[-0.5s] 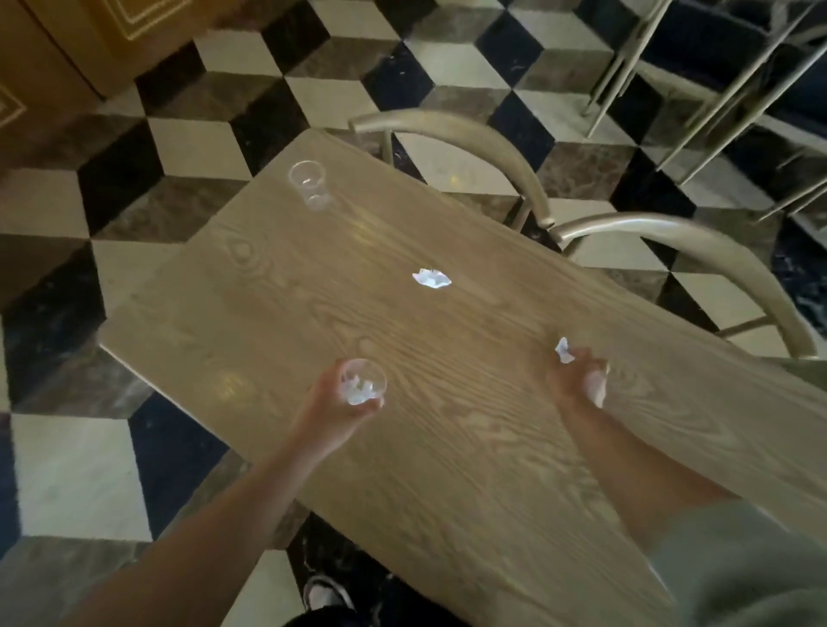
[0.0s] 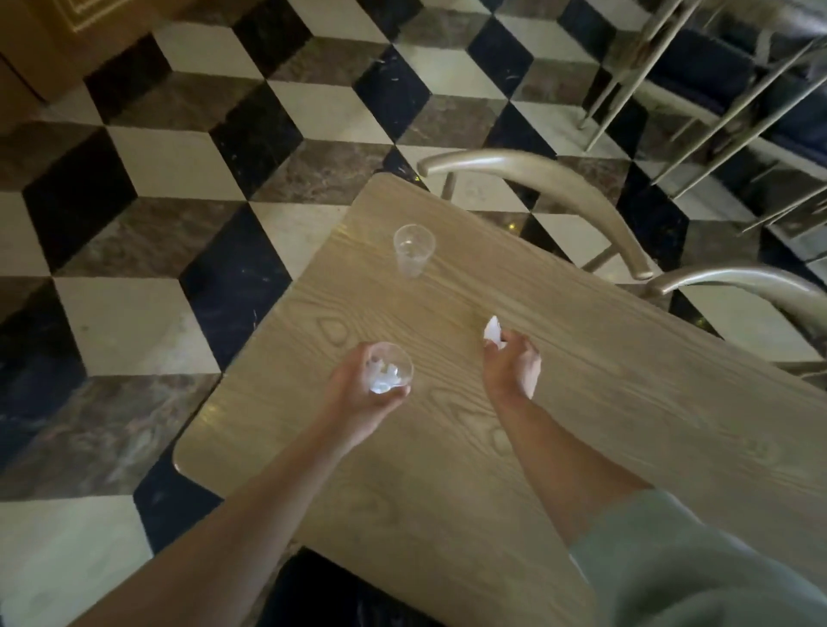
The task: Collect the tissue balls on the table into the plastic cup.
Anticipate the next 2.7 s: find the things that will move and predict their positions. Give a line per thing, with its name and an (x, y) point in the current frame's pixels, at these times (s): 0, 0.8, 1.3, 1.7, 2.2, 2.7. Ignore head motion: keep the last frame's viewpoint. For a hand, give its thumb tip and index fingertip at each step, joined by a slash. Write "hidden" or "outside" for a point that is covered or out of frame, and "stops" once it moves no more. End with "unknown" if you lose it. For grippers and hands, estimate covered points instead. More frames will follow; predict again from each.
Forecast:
clear plastic cup with tissues: (386, 370) (341, 336) (282, 355) (267, 383) (160, 468) outside
empty clear plastic cup: (413, 249) (413, 249) (363, 266) (267, 367) (170, 443) outside
white tissue ball: (494, 332) (317, 310) hidden hidden hidden hidden
left hand: (410, 392)/(392, 358) (357, 358)/(348, 319) (303, 368)/(283, 330) (284, 396)/(275, 353) (174, 485)/(167, 417) outside
right hand: (488, 343)/(492, 345) (363, 328)/(334, 329) (352, 267)/(369, 233) (251, 402)/(227, 389) (169, 491)/(128, 464) outside

